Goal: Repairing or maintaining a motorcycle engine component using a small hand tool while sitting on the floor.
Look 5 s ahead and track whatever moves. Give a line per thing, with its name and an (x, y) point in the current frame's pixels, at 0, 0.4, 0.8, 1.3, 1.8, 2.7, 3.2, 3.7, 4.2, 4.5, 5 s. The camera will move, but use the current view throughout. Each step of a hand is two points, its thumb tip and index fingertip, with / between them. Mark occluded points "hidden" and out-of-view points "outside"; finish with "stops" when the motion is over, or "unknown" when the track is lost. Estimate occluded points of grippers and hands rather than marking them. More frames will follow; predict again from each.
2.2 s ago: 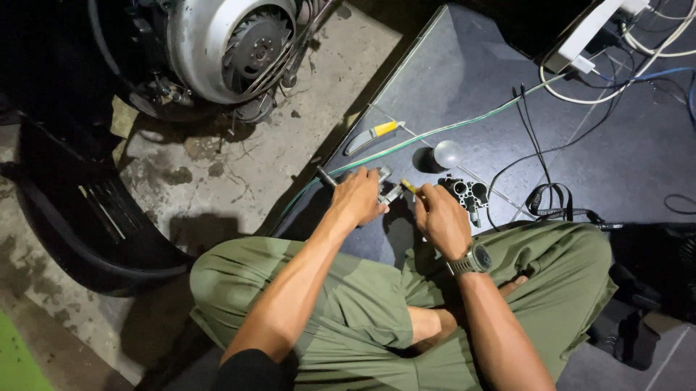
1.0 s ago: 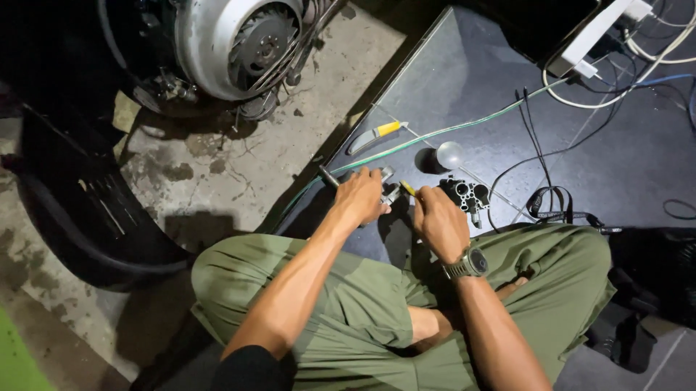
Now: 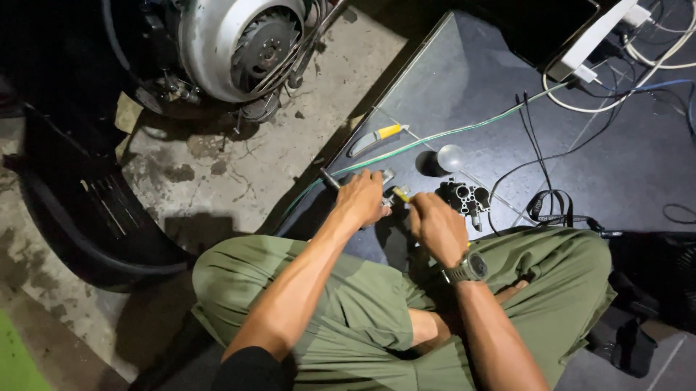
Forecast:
small yellow-handled brush: (406, 199) (413, 194) (424, 188) (418, 190) (416, 194) (423, 190) (414, 186) (418, 190) (414, 187) stops
right hand: (412, 210)/(415, 207) (418, 203)/(420, 201) (430, 196)/(429, 192) (425, 196)/(426, 196) (423, 200)/(422, 198) (431, 195)/(431, 200) (421, 193)/(419, 193) (425, 198)/(424, 200) (421, 194)/(422, 195) (419, 199)/(421, 202) (419, 196)/(418, 192)

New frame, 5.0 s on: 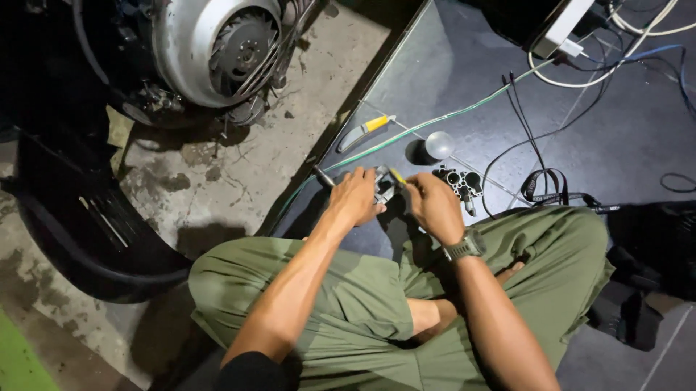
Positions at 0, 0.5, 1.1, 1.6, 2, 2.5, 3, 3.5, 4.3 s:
silver forked metal arm with shaft: (378, 193) (380, 191) (379, 191) (378, 193) (378, 193) (374, 192) (360, 192) (361, 189) (355, 186)
small yellow-handled brush: (401, 180) (416, 185) (414, 184) (412, 187) (412, 183) (408, 184) (404, 185) (406, 182) (377, 195)
left hand: (381, 208)/(368, 176) (379, 208)/(368, 175) (378, 207)/(367, 177) (378, 208)/(366, 180) (377, 208)/(365, 179) (375, 206)/(365, 174) (347, 200)/(317, 183) (352, 193)/(329, 185) (350, 187)/(329, 174)
right hand: (410, 189)/(409, 185) (421, 191)/(423, 192) (421, 189)/(423, 191) (419, 194)/(421, 194) (417, 191)/(421, 191) (415, 193)/(417, 190) (409, 192)/(413, 190) (412, 189)/(413, 187) (384, 207)/(383, 199)

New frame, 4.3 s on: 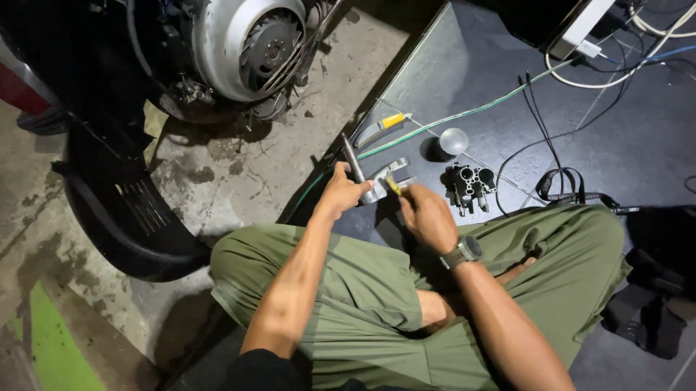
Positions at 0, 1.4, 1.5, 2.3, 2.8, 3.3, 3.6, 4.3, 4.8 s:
silver forked metal arm with shaft: (375, 185) (380, 168) stops
left hand: (370, 185)/(351, 173) (376, 186)/(361, 159) (377, 191)/(358, 158) (373, 180)/(351, 168) (367, 171)/(347, 164) (367, 172)/(347, 166) (367, 171)/(348, 165) (366, 172)/(344, 164) (367, 172)/(343, 162)

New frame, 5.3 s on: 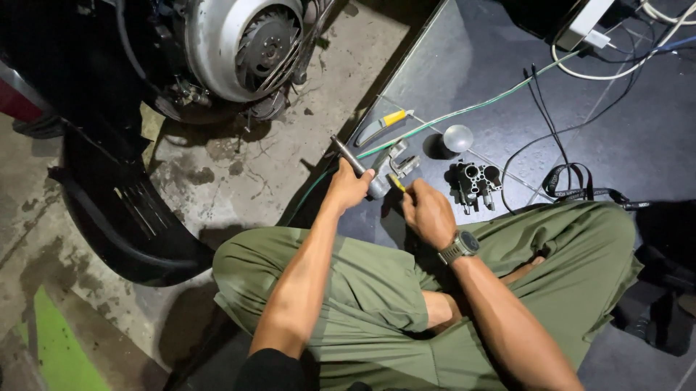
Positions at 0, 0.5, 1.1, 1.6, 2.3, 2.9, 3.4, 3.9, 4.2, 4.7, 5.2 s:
right hand: (407, 197)/(410, 194) (407, 198)/(410, 196) (407, 197)/(410, 194) (407, 203)/(410, 198) (404, 208)/(408, 206) (402, 208)/(407, 204) (406, 201)/(412, 199) (403, 203)/(409, 203) (402, 201)/(408, 201) (401, 207)/(408, 206) (406, 215)/(405, 206)

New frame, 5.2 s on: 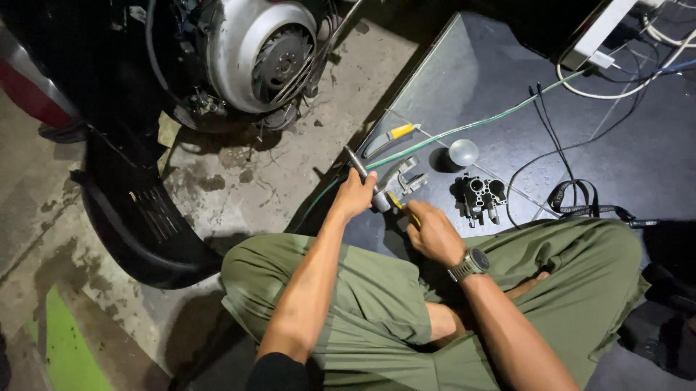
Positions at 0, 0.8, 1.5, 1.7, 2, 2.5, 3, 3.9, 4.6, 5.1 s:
small yellow-handled brush: (405, 210) (399, 203) (400, 203) (396, 198) (398, 201) (399, 194) (403, 195) (406, 195) (404, 194) (405, 201)
right hand: (411, 225)/(410, 216) (410, 221)/(402, 211) (408, 221)/(406, 214) (404, 213)/(400, 207) (406, 219)/(405, 213) (404, 214)/(402, 202) (409, 219)/(405, 201) (412, 218)/(408, 205) (409, 215)/(405, 204) (403, 214)/(405, 198)

